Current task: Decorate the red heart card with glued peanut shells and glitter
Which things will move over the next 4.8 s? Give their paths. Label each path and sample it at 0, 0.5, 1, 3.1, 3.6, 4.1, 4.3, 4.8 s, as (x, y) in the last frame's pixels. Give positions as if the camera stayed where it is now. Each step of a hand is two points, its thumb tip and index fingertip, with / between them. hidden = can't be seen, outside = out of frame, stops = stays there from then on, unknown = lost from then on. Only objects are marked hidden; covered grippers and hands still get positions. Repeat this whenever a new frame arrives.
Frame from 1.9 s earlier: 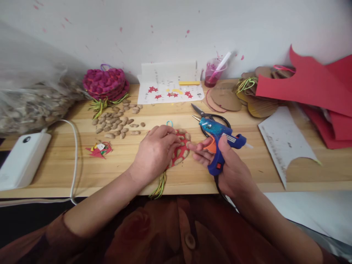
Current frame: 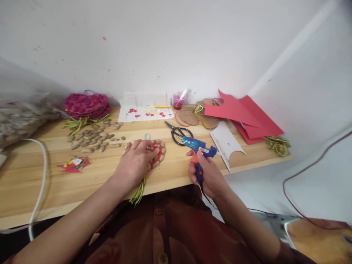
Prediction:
blue hot glue gun: (197, 149) (235, 149) (225, 139) (204, 136) stops
left hand: (153, 156)/(159, 154) (153, 155)/(159, 154) (154, 155)/(159, 155) (162, 156)/(158, 149) (161, 154)/(159, 150) (160, 157)/(161, 151) (162, 157)/(164, 143) (160, 154)/(163, 146)
right hand: (199, 149)/(190, 156) (234, 159)/(239, 140) (229, 146)/(228, 135) unknown

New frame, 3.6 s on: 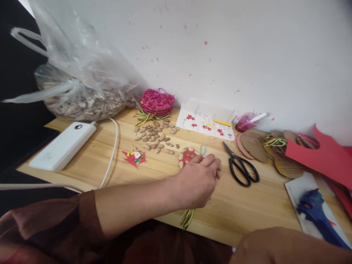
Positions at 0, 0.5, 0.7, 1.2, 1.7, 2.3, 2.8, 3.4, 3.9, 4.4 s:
left hand: (217, 188)/(212, 178) (212, 188)/(212, 179) (210, 186)/(217, 169) (211, 183)/(214, 172) (213, 185)/(210, 178) stops

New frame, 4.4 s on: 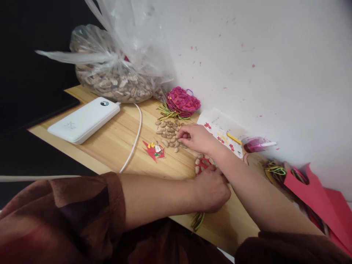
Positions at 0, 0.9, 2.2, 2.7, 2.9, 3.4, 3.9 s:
small brown peanut shell: hidden (175, 143) (178, 154) (185, 155) stops
left hand: (220, 195)/(219, 190) (220, 192)/(225, 183) (217, 193)/(223, 186) (220, 193)/(220, 188) stops
right hand: (181, 139)/(180, 140) (177, 143)/(177, 142) (182, 156)/(179, 157) (189, 148)/(187, 148) (194, 145)/(191, 145) (192, 145)/(190, 144) (194, 146)/(192, 146)

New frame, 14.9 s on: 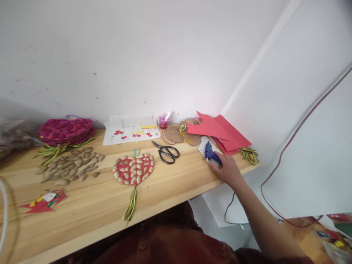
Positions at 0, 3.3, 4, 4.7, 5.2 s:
red heart card with peanut shells and tassel: (134, 169) (145, 152) (148, 139) stops
right hand: (210, 162)/(215, 151) (140, 154)/(143, 144) (149, 139)/(154, 131) (152, 135)/(157, 129) (152, 136)/(157, 129)

